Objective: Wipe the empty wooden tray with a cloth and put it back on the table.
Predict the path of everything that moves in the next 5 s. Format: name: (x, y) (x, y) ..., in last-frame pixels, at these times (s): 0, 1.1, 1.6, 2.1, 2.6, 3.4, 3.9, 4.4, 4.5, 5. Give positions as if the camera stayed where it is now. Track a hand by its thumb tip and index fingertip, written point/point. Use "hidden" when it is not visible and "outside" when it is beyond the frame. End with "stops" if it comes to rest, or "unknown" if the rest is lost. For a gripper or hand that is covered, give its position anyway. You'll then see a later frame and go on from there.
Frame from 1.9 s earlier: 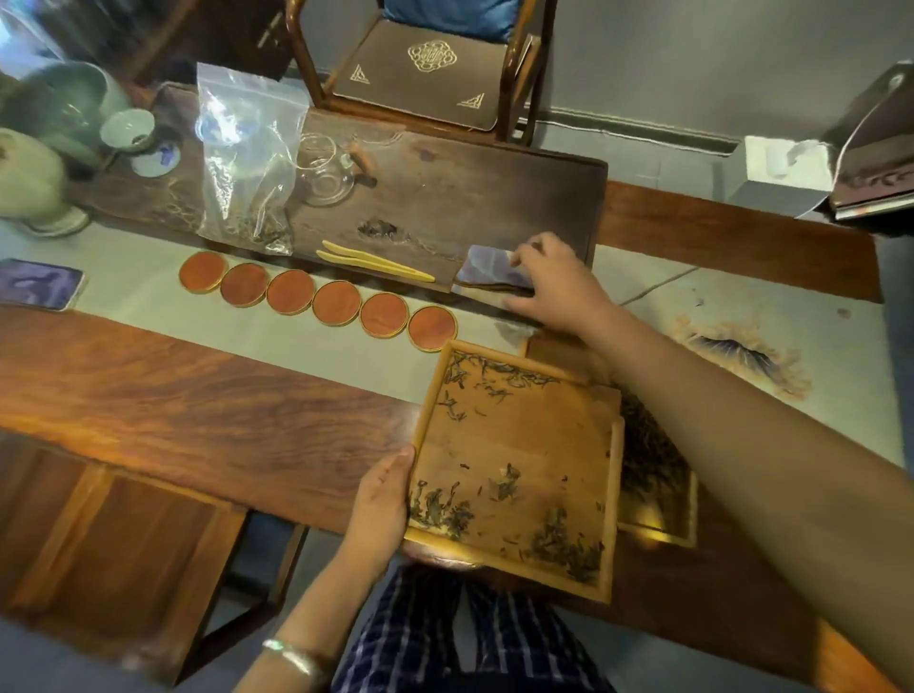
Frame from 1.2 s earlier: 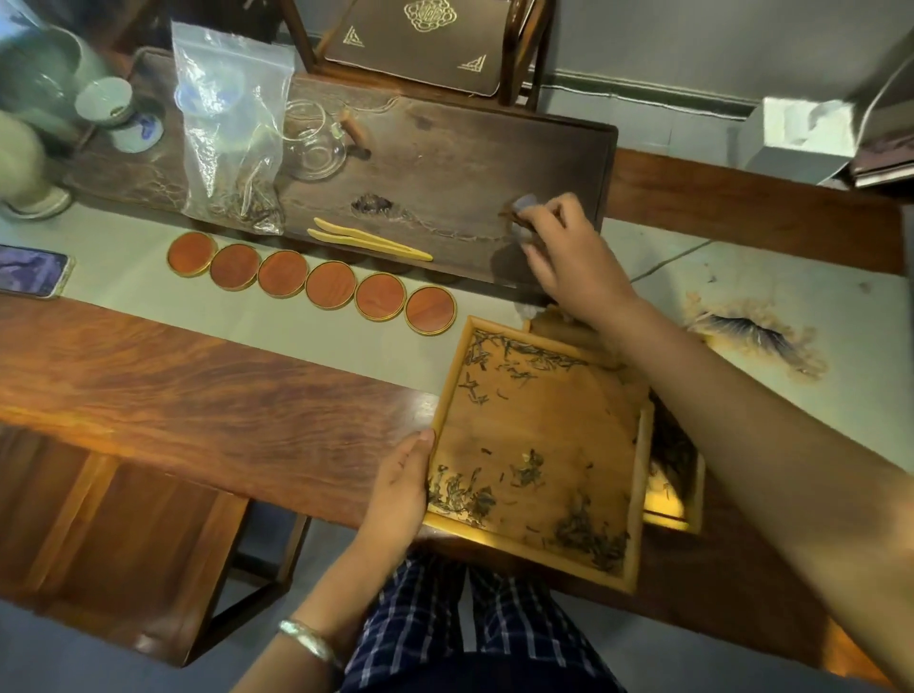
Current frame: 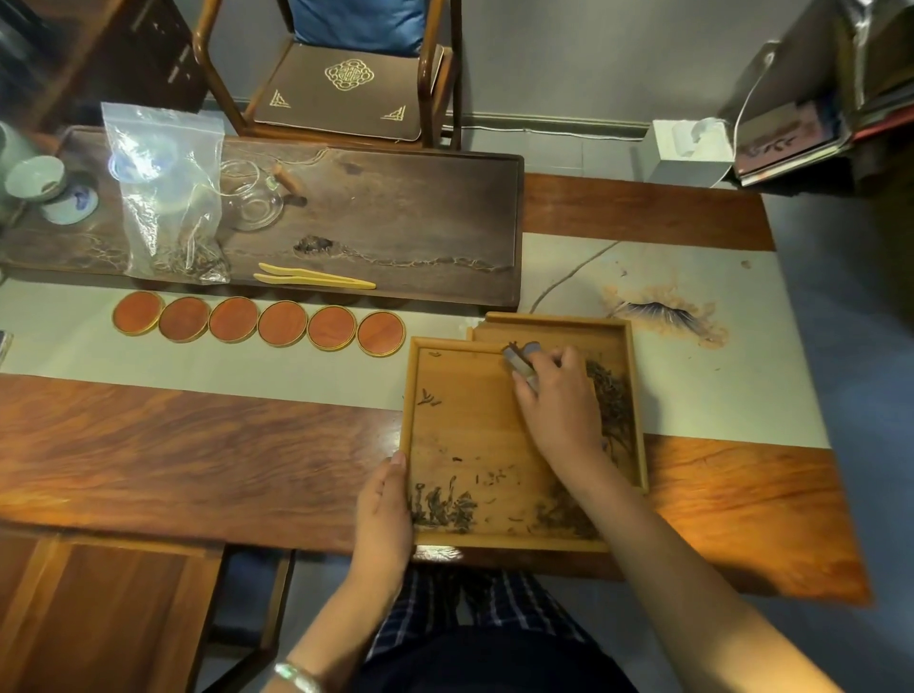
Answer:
square wooden tray: (503, 443) (504, 436) (512, 440) (505, 441) (509, 440) (520, 438) (524, 435) (519, 430) stops
folded blue-grey cloth: (526, 367) (509, 360) (450, 355) (516, 363) (442, 404) (512, 402) (508, 419) (498, 444) (494, 449) (509, 452)
loose tea leaves: (493, 493) (493, 483) (506, 468) (493, 489) (545, 443) (535, 447) (567, 414) (586, 398) stops
left hand: (398, 453)/(435, 465) (399, 446)/(440, 448) (403, 453)/(441, 467) (402, 453)/(433, 472) (404, 454)/(437, 470) (413, 444)/(447, 460) (415, 441)/(440, 443) (403, 444)/(441, 448) (403, 439)/(442, 451) (408, 431)/(442, 438)
right hand: (517, 371)/(526, 353) (501, 362)/(509, 340) (448, 357)/(453, 341) (507, 364)/(515, 345) (437, 411)/(438, 394) (474, 411)/(460, 397) (461, 448)/(446, 439) (455, 484)/(432, 473) (454, 493)/(432, 482) (472, 487)/(448, 479)

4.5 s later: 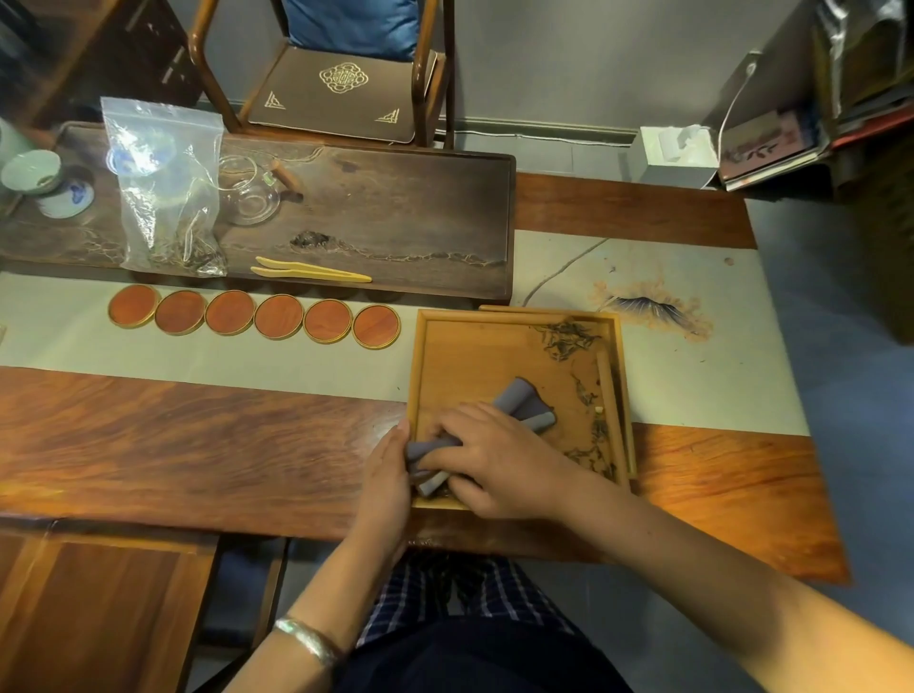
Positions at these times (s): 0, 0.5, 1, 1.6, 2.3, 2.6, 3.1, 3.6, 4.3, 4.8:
square wooden tray: (511, 410) (512, 412) (506, 411) (501, 415) (496, 419) (490, 421) (497, 428) (484, 428) stops
folded blue-grey cloth: (488, 429) (503, 431) (505, 434) (486, 441) (491, 445) (545, 437) (514, 446) (586, 434) (640, 494) (602, 437)
loose tea leaves: (577, 374) (577, 374) (572, 374) (570, 381) (563, 383) (547, 364) (563, 376) (542, 397) (553, 438) (540, 402)
left hand: (400, 424)/(437, 436) (405, 415)/(438, 423) (398, 413)/(433, 424) (389, 417)/(426, 428) (388, 421)/(425, 434) (380, 426)/(413, 438) (389, 431)/(421, 447) (377, 430)/(408, 444) (376, 433)/(405, 439) (371, 430)/(400, 438)
right hand: (449, 472)/(428, 463) (467, 466)/(444, 459) (473, 479)/(448, 475) (455, 485)/(430, 487) (461, 489)/(439, 490) (512, 497)/(500, 498) (480, 500)/(459, 501) (555, 486)/(541, 494) (599, 520)/(561, 519) (584, 447)/(554, 433)

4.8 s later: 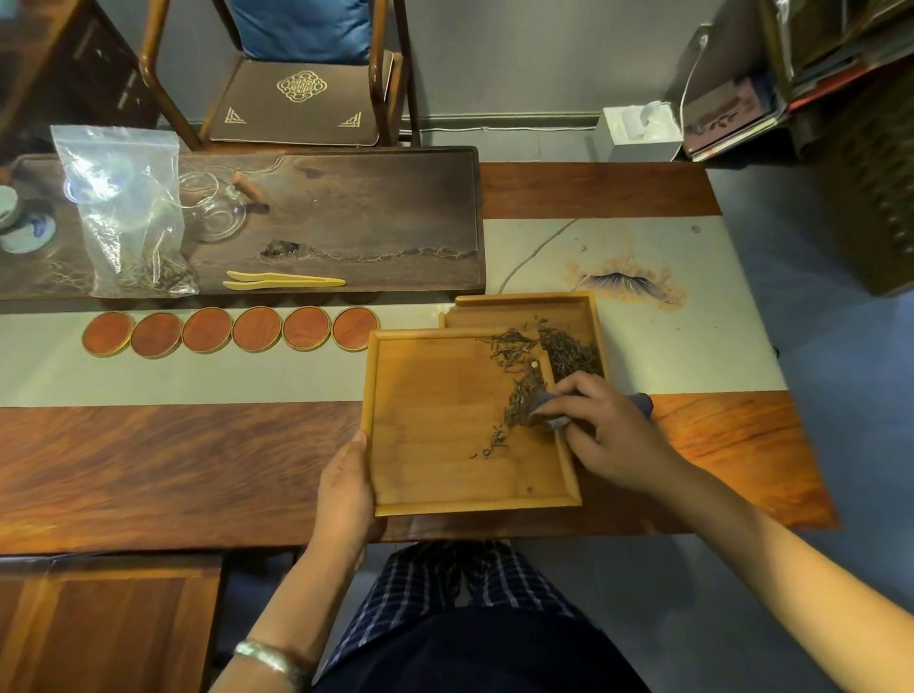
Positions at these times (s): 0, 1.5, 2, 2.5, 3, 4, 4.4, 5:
square wooden tray: (466, 420) (475, 421) (468, 423) (474, 440) (464, 439) (464, 437) (459, 435) (456, 440)
folded blue-grey cloth: (583, 410) (526, 405) (522, 473) (567, 401) (564, 388) (530, 376) (508, 366) (536, 360)
loose tea leaves: (520, 383) (535, 358) (534, 365) (546, 348) (538, 341) (561, 334) stops
left hand: (357, 428)/(387, 433) (366, 423)/(392, 451) (361, 427)/(384, 461) (364, 439)/(393, 467) (357, 445)/(386, 472) (357, 441)/(383, 474) (353, 439)/(376, 474) (350, 445)/(369, 482)
right hand: (567, 421)/(536, 412) (530, 425)/(504, 402) (504, 485)/(475, 466) (547, 406)/(526, 389) (543, 397)/(519, 377) (508, 369)/(494, 351) (508, 380)/(495, 358) (536, 364)/(528, 351)

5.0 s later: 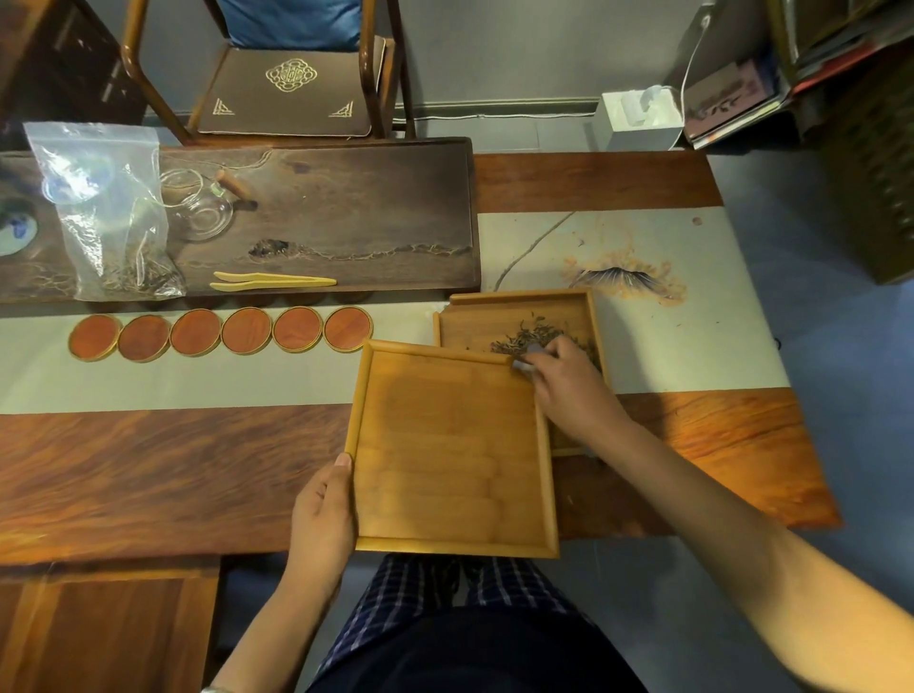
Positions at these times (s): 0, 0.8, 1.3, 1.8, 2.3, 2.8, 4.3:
square wooden tray: (451, 447) (449, 451) (448, 436) (456, 443) (455, 437) (455, 436) (355, 421)
folded blue-grey cloth: (533, 361) (548, 368) (514, 407) (564, 401) (498, 415) (576, 379) (398, 274)
left hand: (342, 454)/(362, 493) (338, 456)/(341, 507) (336, 445)/(345, 498) (346, 449)/(357, 497) (343, 443)/(367, 478) (343, 443)/(366, 477) (242, 429)/(262, 430)
right hand: (533, 366)/(524, 353) (554, 368)/(549, 361) (516, 413)/(505, 394) (545, 361)/(543, 364) (486, 422)/(485, 397) (546, 337)/(550, 336) (415, 253)/(415, 251)

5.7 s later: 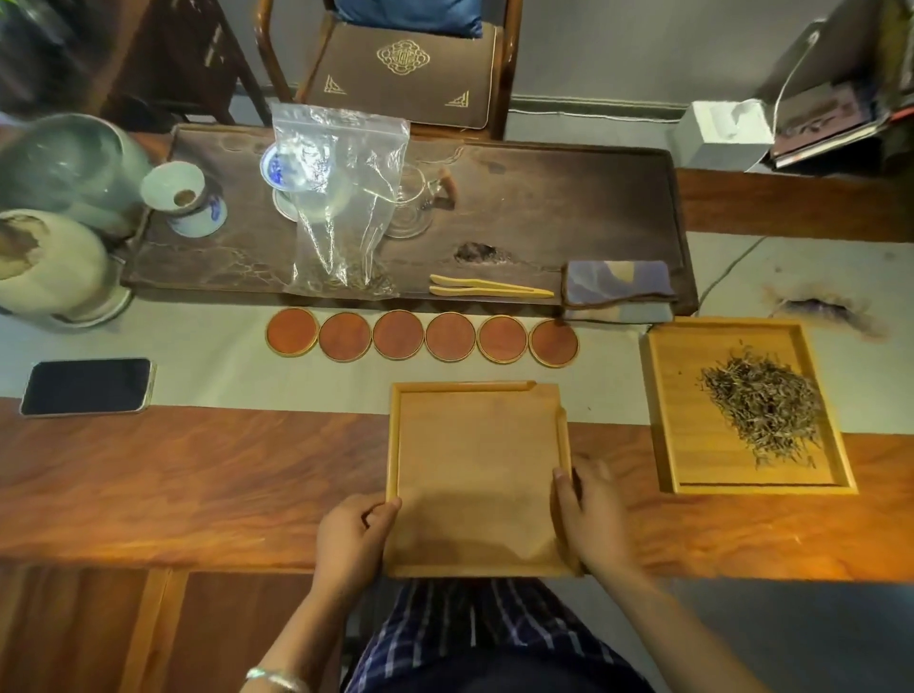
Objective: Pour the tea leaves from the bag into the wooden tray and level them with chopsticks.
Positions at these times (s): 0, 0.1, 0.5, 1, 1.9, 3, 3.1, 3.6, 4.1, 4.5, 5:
clear zip bag of tea: (340, 200) (340, 200) (340, 200) (340, 200) (360, 235) (459, 412) (470, 404) (481, 411) (482, 424) (492, 433) (492, 433)
left hand: (395, 499)/(391, 524) (397, 493)/(396, 513) (401, 473)/(393, 486) (315, 286)/(277, 262) (358, 280)/(336, 249) (441, 473)/(407, 391) (434, 443)/(398, 385) (480, 391)/(488, 429) (486, 408)/(498, 440) (429, 405)/(440, 444) (430, 419)/(436, 456)
right hand: (562, 465)/(553, 459) (560, 464)/(554, 457) (558, 455)/(562, 450) (489, 275)/(496, 262) (422, 211)/(418, 216) (492, 399)/(491, 403) (491, 403)/(494, 404) (485, 422)/(502, 422) (483, 415)/(487, 441) (558, 389)/(550, 417) (543, 374)/(560, 405)

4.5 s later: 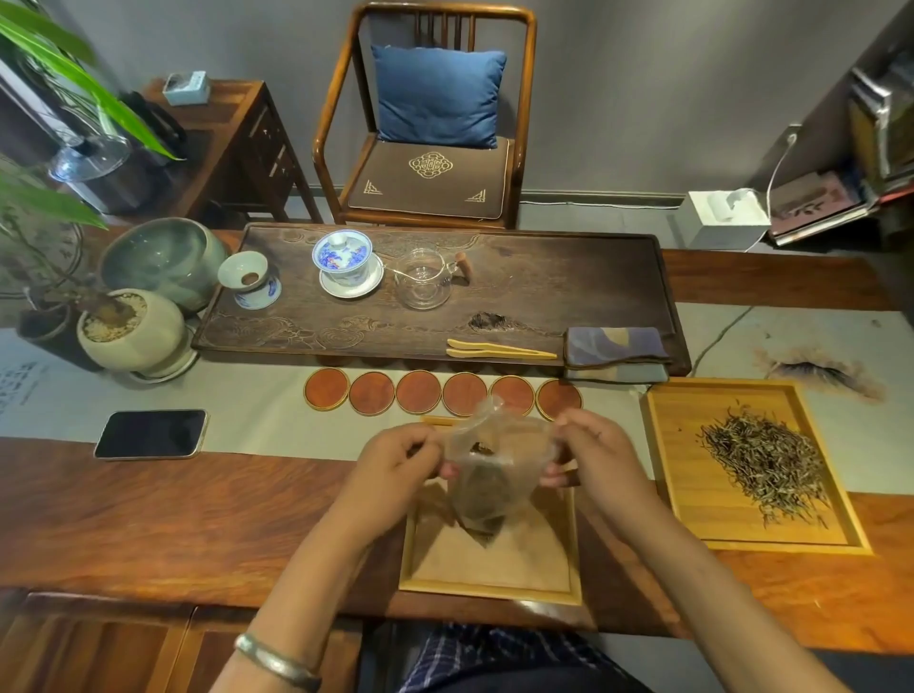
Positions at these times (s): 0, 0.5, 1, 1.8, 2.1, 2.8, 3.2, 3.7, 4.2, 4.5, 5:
clear zip bag of tea: (496, 466) (495, 465) (500, 460) (503, 471) (492, 479) (494, 575) (497, 593) (484, 565) (486, 559) (482, 563) (482, 569)
left hand: (442, 442)/(451, 474) (442, 452)/(447, 485) (453, 442)/(455, 479) (468, 570)/(465, 478) (471, 571)/(464, 519) (488, 651)/(483, 627) (490, 641)/(482, 629) (469, 619)/(464, 616) (463, 597)/(456, 600) (460, 589)/(444, 601) (449, 569)/(446, 569)
right hand: (554, 430)/(546, 453) (539, 416)/(555, 443) (483, 569)/(514, 469) (510, 535)/(505, 500) (495, 550)/(504, 495) (496, 674)/(517, 567) (521, 614)/(516, 615) (531, 624)/(525, 620) (536, 607)/(531, 607) (534, 600)/(533, 605) (541, 578)/(539, 580)

